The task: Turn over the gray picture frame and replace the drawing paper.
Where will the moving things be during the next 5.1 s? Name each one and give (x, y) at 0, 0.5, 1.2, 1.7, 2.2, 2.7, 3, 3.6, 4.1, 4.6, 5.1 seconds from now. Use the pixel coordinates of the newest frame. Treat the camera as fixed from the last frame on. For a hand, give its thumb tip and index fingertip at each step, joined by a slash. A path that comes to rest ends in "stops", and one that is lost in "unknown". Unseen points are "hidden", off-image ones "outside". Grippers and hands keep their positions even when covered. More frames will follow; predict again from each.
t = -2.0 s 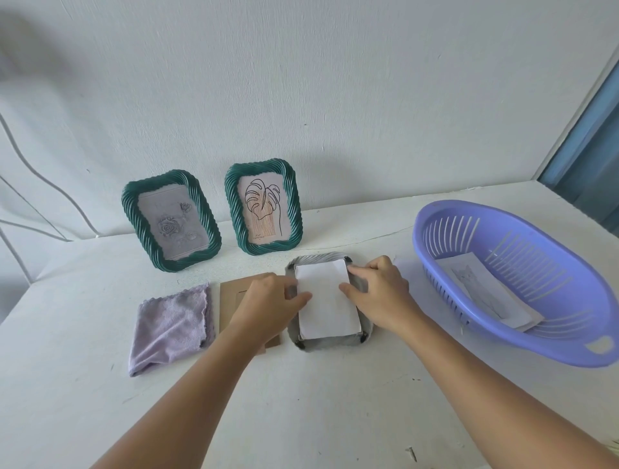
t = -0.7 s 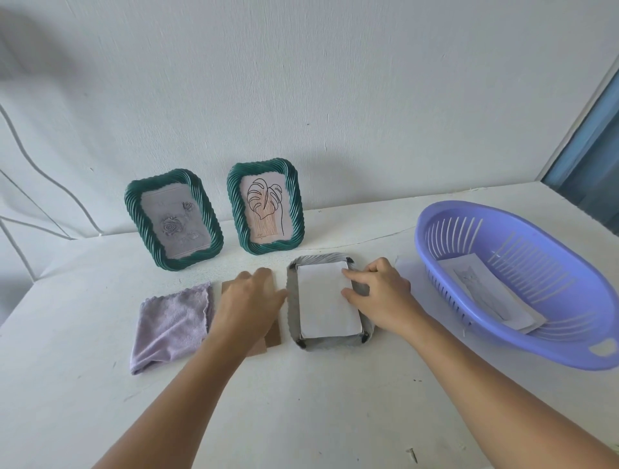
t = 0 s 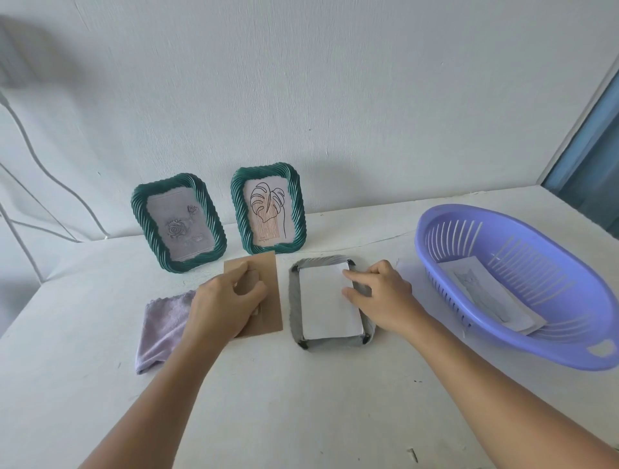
brown cardboard frame backing: (254, 294) (318, 274) (331, 281) (331, 294) (330, 301) stops
left hand: (260, 282)/(252, 259) (325, 259)/(307, 235) (313, 287)/(299, 241) (314, 298)/(301, 257) (314, 307)/(309, 281) (313, 301)/(302, 277) (304, 282)/(297, 271) (306, 286)/(304, 277) (306, 287)/(295, 265) stops
right hand: (345, 286)/(344, 267) (334, 263)/(340, 228) (348, 285)/(356, 237) (342, 298)/(349, 252) (344, 304)/(347, 267) (343, 299)/(347, 269) (348, 278)/(358, 268) (344, 282)/(350, 258) stops

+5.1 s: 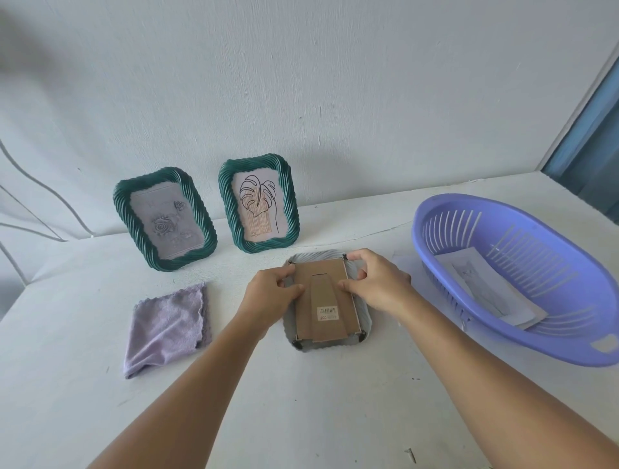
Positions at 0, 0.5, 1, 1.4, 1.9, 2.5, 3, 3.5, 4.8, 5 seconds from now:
left hand: (299, 283)/(291, 262) (300, 283)/(291, 264) (300, 284)/(291, 265) (303, 308)/(302, 281) (305, 346)/(305, 315) (306, 339)/(305, 318) (302, 313)/(301, 295) (316, 312)/(303, 282) stops
right hand: (339, 276)/(348, 254) (340, 276)/(347, 259) (340, 275)/(345, 253) (319, 309)/(318, 275) (317, 324)/(318, 283) (317, 324)/(318, 283) (317, 326)/(318, 284) (344, 338)/(329, 292) (349, 329)/(335, 305) (349, 316)/(333, 303)

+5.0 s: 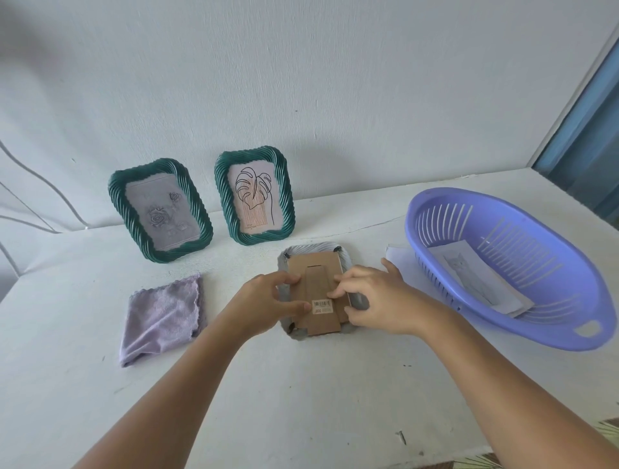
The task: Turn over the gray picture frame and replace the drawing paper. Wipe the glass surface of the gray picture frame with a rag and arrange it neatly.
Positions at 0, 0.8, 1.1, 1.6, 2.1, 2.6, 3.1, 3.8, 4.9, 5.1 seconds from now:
gray picture frame: (319, 290) (312, 279) (297, 259) (275, 249) (250, 235) (269, 279) (274, 295) (275, 306) (272, 311) (272, 311)
brown cardboard frame backing: (318, 290) (312, 279) (297, 260) (276, 251) hidden hidden hidden hidden hidden hidden
lilac rag: (162, 318) (162, 318) (162, 318) (162, 318) (162, 318) (162, 318) (162, 318) (162, 318) (189, 307) (221, 304)
cat drawing paper: hidden hidden hidden hidden hidden (253, 275) (260, 292) (263, 304) (253, 318) (253, 318)
left hand: (310, 303)/(299, 275) (299, 281)/(278, 243) (274, 258)/(247, 215) (257, 254)/(235, 214) (252, 213)/(212, 191) (231, 257)/(216, 230) (248, 283)/(226, 247) (245, 283)/(230, 257) (180, 292)/(162, 236) (212, 287)/(207, 223)
right hand: (343, 305)/(328, 294) (342, 271)/(349, 235) (324, 258)/(340, 221) (306, 257)/(318, 207) (272, 264)/(277, 195) (284, 250)/(292, 211) (290, 272)/(298, 232) (291, 285)/(300, 250) (257, 282)/(261, 223) (235, 284)/(224, 214)

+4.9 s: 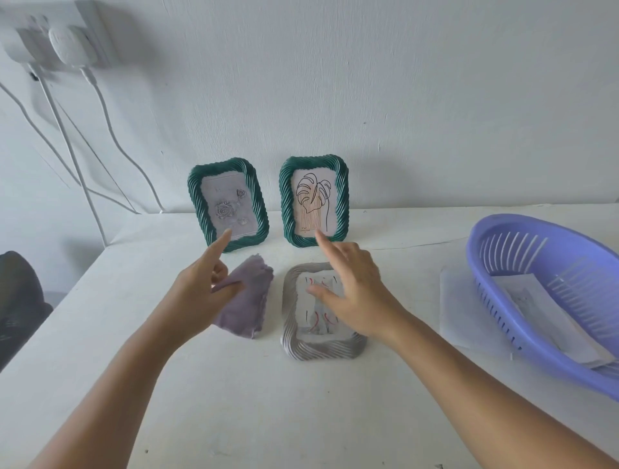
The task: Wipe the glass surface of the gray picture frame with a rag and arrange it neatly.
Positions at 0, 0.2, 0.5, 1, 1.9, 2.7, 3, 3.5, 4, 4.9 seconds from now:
lilac rag: (243, 297) (274, 299) (297, 289) (334, 311) (325, 315) (331, 299) (324, 304) (331, 300) (327, 290) (341, 297)
cat drawing paper: (320, 308) (320, 308) (320, 308) (314, 303) (305, 297) (300, 305) (296, 308) (298, 307) (299, 305) (303, 300)
left hand: (239, 281)/(231, 228) (269, 282)/(273, 222) (280, 289)/(270, 238) (311, 302)/(302, 264) (303, 353)/(289, 270) stops
right hand: (310, 284)/(321, 228) (290, 282)/(290, 215) (313, 266)/(317, 213) (348, 283)/(354, 235) (317, 308)/(317, 290) (332, 294)/(322, 283) (321, 304)/(309, 294) (330, 295)/(314, 289) (325, 284)/(311, 277) (344, 293)/(337, 280)

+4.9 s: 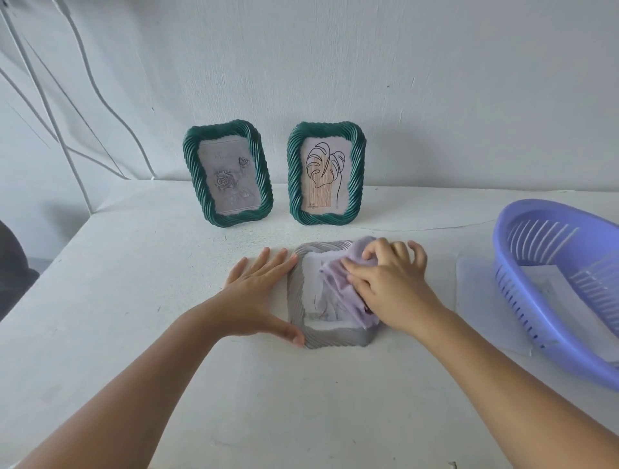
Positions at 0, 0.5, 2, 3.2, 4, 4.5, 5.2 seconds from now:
lilac rag: (350, 281) (356, 282) (348, 294) (331, 304) (355, 286) (354, 287) (345, 282)
cat drawing paper: (324, 292) (328, 292) (326, 295) (325, 276) (337, 297) (340, 298) (359, 325)
left hand: (305, 340)/(295, 250) (304, 338)/(296, 251) (304, 340)/(295, 251) (303, 340)/(296, 251) (304, 340)/(297, 252) (304, 340)/(297, 251) (327, 266)/(317, 234)
right hand: (355, 277)/(347, 262) (361, 270)/(353, 259) (341, 288)/(324, 280) (317, 308)/(306, 303) (346, 278)/(335, 273) (347, 283)/(337, 273) (346, 286)/(337, 267)

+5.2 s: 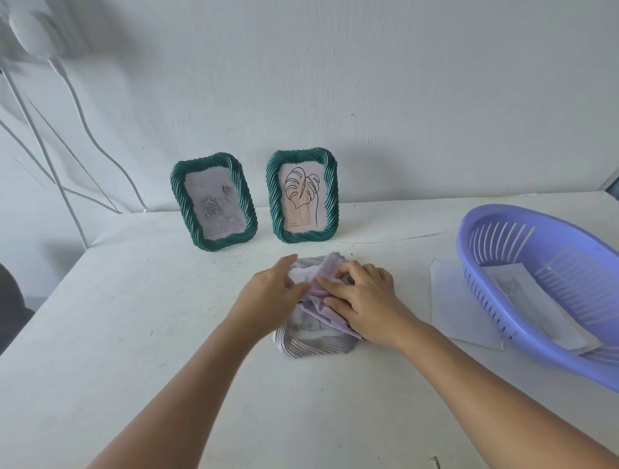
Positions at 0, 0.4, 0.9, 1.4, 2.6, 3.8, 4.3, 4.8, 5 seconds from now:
gray picture frame: (315, 307) (315, 307) (315, 307) (315, 307) (308, 262) (335, 236) (377, 200) (393, 192) (394, 195)
lilac rag: (324, 293) (321, 295) (219, 304) (204, 297) stops
cat drawing paper: (313, 324) (313, 324) (313, 324) (313, 324) (303, 260) (332, 224) (382, 178) (397, 168) (399, 172)
left hand: (308, 280)/(298, 251) (299, 285)/(295, 250) (185, 311)/(170, 278) (251, 287)/(240, 255) (287, 276)/(262, 219) (310, 255)/(290, 190) (345, 214)/(337, 154) (359, 206)/(355, 151) (361, 209)/(354, 152)
right hand: (327, 297)/(319, 280) (336, 281)/(328, 261) (336, 285)/(334, 260) (335, 282)/(345, 253) (330, 276)/(350, 217) (353, 261)/(381, 198) (394, 225)/(425, 169) (407, 217)/(441, 165) (410, 221)/(445, 170)

